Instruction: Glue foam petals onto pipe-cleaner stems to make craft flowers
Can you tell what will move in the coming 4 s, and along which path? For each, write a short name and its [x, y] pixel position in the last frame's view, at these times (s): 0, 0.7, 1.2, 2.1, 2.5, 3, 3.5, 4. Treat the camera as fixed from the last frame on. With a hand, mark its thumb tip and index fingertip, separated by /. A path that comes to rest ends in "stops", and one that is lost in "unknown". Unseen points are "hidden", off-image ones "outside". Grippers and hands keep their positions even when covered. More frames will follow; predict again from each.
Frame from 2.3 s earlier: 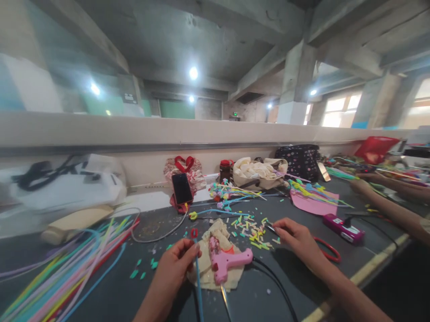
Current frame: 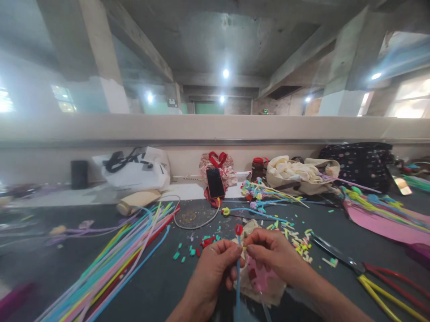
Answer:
blue pipe-cleaner stem with red tip: [239, 263] [244, 268] [246, 274] [236, 263] [242, 267] [243, 268] [233, 264] [230, 267]
small pale yellow petal piece: [244, 243] [249, 252] [253, 262] [243, 246] [248, 255] [247, 251] [239, 243] hidden
pink hot glue gun: [257, 275] [257, 275] [257, 275] [257, 275] [257, 275] [257, 275] [257, 275] [261, 267]
left hand: [242, 244]/[240, 260] [251, 250]/[245, 264] [253, 258]/[248, 272] [239, 243]/[239, 261] [245, 249]/[244, 266] [250, 251]/[246, 268] [237, 244]/[239, 257] [235, 248]/[233, 251]
right hand: [248, 251]/[246, 254] [250, 257]/[250, 261] [256, 259]/[253, 265] [250, 242]/[244, 243] [250, 252]/[250, 258] [249, 251]/[252, 260] [270, 253]/[268, 254] [277, 276]/[265, 267]

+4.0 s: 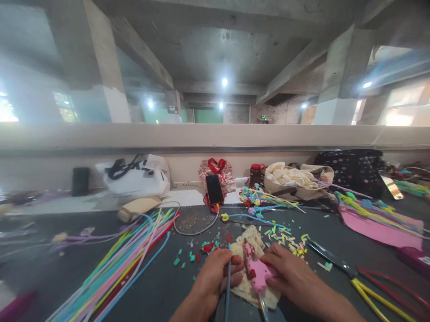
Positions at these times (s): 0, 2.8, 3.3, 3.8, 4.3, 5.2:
blue pipe-cleaner stem with red tip: [229, 272] [232, 264] [231, 264] [217, 258] [222, 262] [233, 262]
small pale yellow petal piece: hidden [237, 241] [240, 243] [226, 234] [232, 239] [239, 247]
pink hot glue gun: [259, 270] hidden hidden [270, 261] [253, 271] [257, 274]
left hand: [234, 253]/[232, 256] [233, 248]/[234, 261] [236, 249]/[234, 266] [223, 239]/[221, 249] [228, 244]/[225, 250] [237, 246]/[237, 262]

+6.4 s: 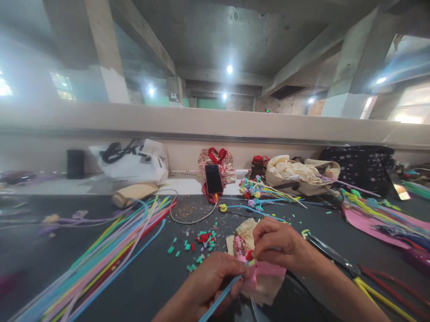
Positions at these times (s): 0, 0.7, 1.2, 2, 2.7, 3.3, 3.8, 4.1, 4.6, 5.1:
blue pipe-cleaner stem with red tip: [233, 282] [232, 282] [231, 280] [231, 279] [235, 269] [235, 263] [235, 264] stops
small pale yellow petal piece: [252, 262] [250, 261] [248, 257] [246, 259] [244, 246] [242, 240] [241, 242] [242, 240] [241, 243] hidden
left hand: [245, 268]/[246, 287] [244, 266]/[246, 285] [242, 265]/[245, 282] [242, 265]/[246, 280] [243, 251]/[240, 266] [245, 246]/[242, 256] stops
right hand: [258, 258]/[254, 262] [257, 250]/[255, 258] [255, 252]/[253, 258] [252, 256]/[248, 261] [259, 234]/[255, 231] [243, 244]/[247, 248] [244, 243]/[248, 251] [244, 242]/[247, 251] [244, 244]/[249, 251] [248, 247]/[251, 253]

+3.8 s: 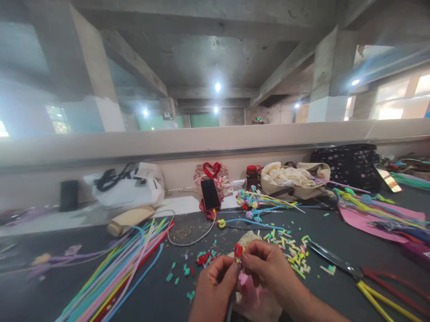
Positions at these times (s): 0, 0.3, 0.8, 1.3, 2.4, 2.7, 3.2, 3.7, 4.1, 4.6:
blue pipe-cleaner stem with red tip: [234, 284] [233, 284] [234, 285] [232, 287] [226, 282] [226, 285] [227, 285] [228, 285] [227, 285] [219, 276]
small pale yellow petal piece: [239, 259] [239, 257] [239, 260] hidden [236, 249] [237, 252] [237, 251] [238, 253] [238, 252] [225, 242]
left hand: [243, 262]/[243, 278] [242, 262]/[241, 278] [243, 263]/[242, 277] [241, 262]/[241, 278] [233, 255]/[234, 273] [234, 256]/[234, 274] [235, 258]/[235, 275] [236, 259]/[235, 276] [235, 258]/[235, 275] [224, 253]/[229, 267]
right hand: [241, 260]/[246, 267] [241, 259]/[245, 268] [242, 260]/[247, 267] [246, 263]/[249, 269] [244, 263]/[240, 266] [242, 264]/[237, 267] [243, 263]/[236, 263] [245, 260]/[237, 263] [247, 256]/[239, 257] [234, 265]/[224, 263]

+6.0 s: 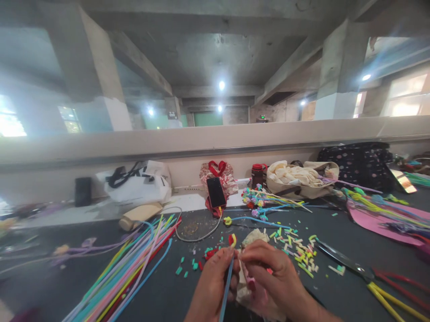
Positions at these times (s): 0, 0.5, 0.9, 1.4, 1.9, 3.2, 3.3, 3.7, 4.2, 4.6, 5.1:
blue pipe-cleaner stem with red tip: [229, 274] [238, 278] [243, 278] [246, 274] [243, 275] [229, 273] [232, 276] [233, 277] [237, 276] [237, 278] [229, 276]
small pale yellow petal piece: [234, 241] [245, 246] [249, 247] [254, 242] [253, 253] [250, 265] [252, 266] [253, 253] [252, 260] [252, 264] [242, 260]
left hand: [235, 247]/[240, 262] [244, 253]/[238, 256] [246, 256]/[241, 256] [248, 255]/[254, 278] [248, 256]/[245, 272] [242, 257]/[236, 268] [244, 257]/[237, 271] [242, 253]/[238, 269] [251, 267]/[248, 265] [252, 267]/[246, 273] [248, 263]/[240, 275]
right hand: [247, 266]/[240, 266] [245, 256]/[242, 263] [248, 255]/[250, 268] [250, 248]/[252, 261] [252, 265]/[245, 265] [253, 279]/[245, 279] [253, 278]/[246, 280] [254, 263]/[248, 263] [251, 267]/[252, 262] [252, 273]/[247, 260] [261, 265]/[255, 257]

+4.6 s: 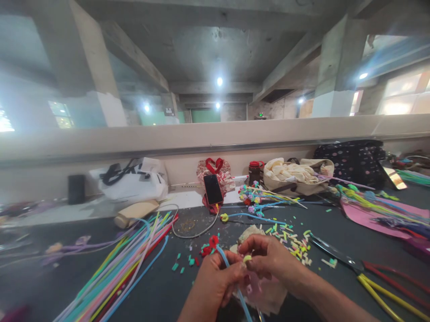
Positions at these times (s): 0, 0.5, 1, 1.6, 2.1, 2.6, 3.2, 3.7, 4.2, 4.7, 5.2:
small pale yellow petal piece: [247, 259] [238, 255] [240, 258] [240, 252] [242, 252] [238, 248] [242, 255] [243, 259] [245, 258] [243, 252] [241, 254]
left hand: [247, 262]/[242, 268] [243, 258]/[236, 270] [244, 260]/[243, 276] [240, 255]/[237, 272] [243, 257]/[241, 274] [239, 254]/[237, 266] [243, 260]/[239, 275] [247, 262]/[245, 277] [245, 259]/[241, 261] [238, 251]/[237, 261] [241, 252]/[239, 263]
right hand: [247, 268]/[243, 256] [256, 260]/[250, 253] [258, 242]/[272, 264] [247, 260]/[245, 268] [259, 248]/[252, 243] [248, 253]/[243, 253] [244, 257]/[241, 258] [245, 255]/[248, 258] [247, 254]/[249, 257] [246, 248]/[246, 253] [244, 251]/[247, 261]

